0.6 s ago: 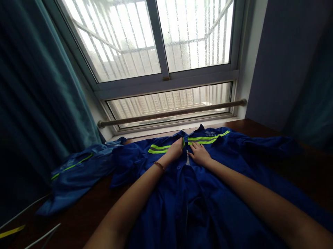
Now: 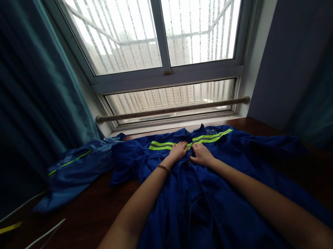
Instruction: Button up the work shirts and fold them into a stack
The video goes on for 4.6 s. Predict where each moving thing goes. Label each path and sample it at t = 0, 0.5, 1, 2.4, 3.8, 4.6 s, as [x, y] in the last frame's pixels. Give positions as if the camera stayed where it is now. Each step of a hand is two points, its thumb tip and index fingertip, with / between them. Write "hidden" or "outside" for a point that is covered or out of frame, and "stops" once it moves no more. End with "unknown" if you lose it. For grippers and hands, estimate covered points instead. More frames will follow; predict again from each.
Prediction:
left hand: [189, 147]/[189, 143] [183, 144]/[182, 142] [189, 153]/[189, 151] [189, 153]/[186, 152] [185, 147]/[181, 146] [187, 150]/[182, 145]
right hand: [190, 156]/[192, 149] [198, 146]/[199, 147] [195, 147]/[195, 145] [191, 151]/[187, 151] [190, 150]/[187, 147] [191, 151]/[187, 148]

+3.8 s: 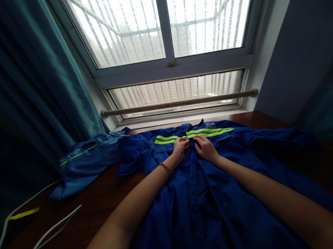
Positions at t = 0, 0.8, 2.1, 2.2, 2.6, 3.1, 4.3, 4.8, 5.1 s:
royal blue work shirt with double neon stripes: [197, 176] [197, 176] [198, 172] [198, 171] [199, 169] [199, 170] [200, 165] stops
left hand: [190, 141]/[186, 139] [192, 144]/[187, 139] [192, 140]/[191, 131] [193, 138]/[192, 129] [196, 143]/[197, 134] [194, 144]/[198, 139] [194, 136]/[192, 131] [195, 146]/[198, 145] [192, 141]/[192, 141]
right hand: [196, 144]/[192, 140] [197, 144]/[192, 141] [197, 142]/[194, 141] [196, 141]/[194, 139] [197, 140]/[197, 138] [192, 143]/[194, 141] [198, 135]/[199, 137] [199, 136]/[199, 137] [195, 138]/[194, 139]

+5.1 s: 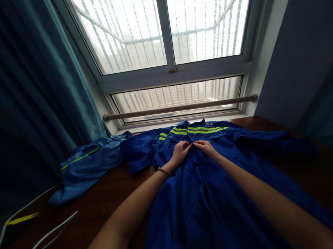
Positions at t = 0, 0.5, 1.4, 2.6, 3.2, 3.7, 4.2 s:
left hand: [192, 146]/[191, 146] [191, 148]/[188, 147] [190, 149]/[188, 147] [190, 147]/[187, 148] [188, 145]/[185, 146] stops
right hand: [194, 144]/[193, 145] [197, 144]/[193, 144] [195, 147]/[190, 148] [190, 151]/[189, 153] [191, 150]/[188, 151] [191, 149]/[187, 149] [193, 146]/[188, 144]

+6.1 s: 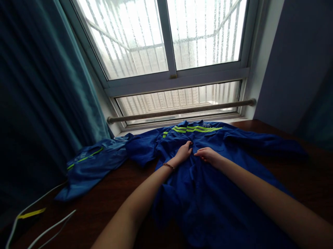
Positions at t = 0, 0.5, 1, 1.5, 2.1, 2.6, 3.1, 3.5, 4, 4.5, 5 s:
royal blue work shirt with double neon stripes: [200, 167] [197, 167] [197, 169] [197, 171] stops
left hand: [193, 151]/[194, 145] [192, 153]/[195, 150] [187, 161]/[187, 161] [189, 165]/[187, 164] [192, 161]/[189, 159] [193, 159]/[191, 158] [194, 160]/[192, 162] [191, 158]/[189, 159] [190, 158]/[187, 156] [191, 161]/[187, 155] [191, 164]/[189, 156]
right hand: [194, 155]/[197, 155] [195, 154]/[195, 153] [195, 155]/[194, 154] [190, 162]/[190, 162] [192, 157]/[191, 160] [193, 157]/[191, 159] [194, 162]/[194, 162] [192, 161]/[192, 159] [192, 160]/[193, 158] [191, 162]/[193, 158] [191, 158]/[194, 160]

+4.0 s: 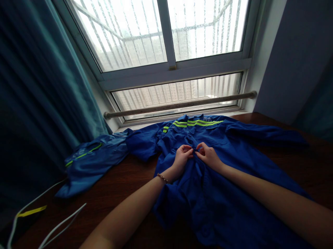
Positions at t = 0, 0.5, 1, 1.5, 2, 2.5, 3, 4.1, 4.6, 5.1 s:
royal blue work shirt with double neon stripes: [200, 165] [200, 165] [200, 165] [201, 165] [201, 164] [201, 156] [199, 159] [203, 155] stops
left hand: [194, 150]/[191, 148] [195, 153]/[190, 148] [195, 156]/[192, 148] [197, 157]/[194, 148] [196, 154]/[194, 144] [191, 144]/[191, 136] [190, 149]/[190, 138] [194, 170]/[200, 171] [191, 162]/[192, 159] [181, 150]/[185, 149]
right hand: [196, 153]/[197, 150] [195, 154]/[196, 150] [195, 151]/[197, 152] [196, 148]/[200, 153] [195, 156]/[198, 151] [195, 149]/[198, 152] [193, 153]/[195, 154] [201, 144]/[199, 144] [206, 135]/[206, 137] [204, 134]/[202, 137]

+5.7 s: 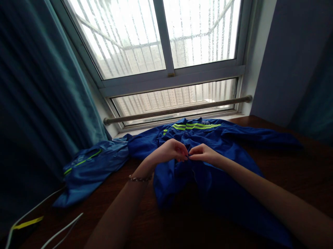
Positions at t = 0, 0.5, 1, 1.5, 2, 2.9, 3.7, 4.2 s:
left hand: [188, 160]/[188, 158] [192, 153]/[186, 152] [188, 152]/[186, 151] [187, 161]/[187, 159] [181, 173]/[180, 170] [187, 156]/[186, 155] [191, 146]/[188, 148] [191, 147]/[188, 147]
right hand: [189, 158]/[189, 159] [194, 150]/[191, 154] [191, 149]/[188, 150] [190, 159]/[190, 157] [207, 149]/[204, 148] [190, 155]/[190, 156] [189, 150]/[191, 150] [192, 150]/[193, 154]

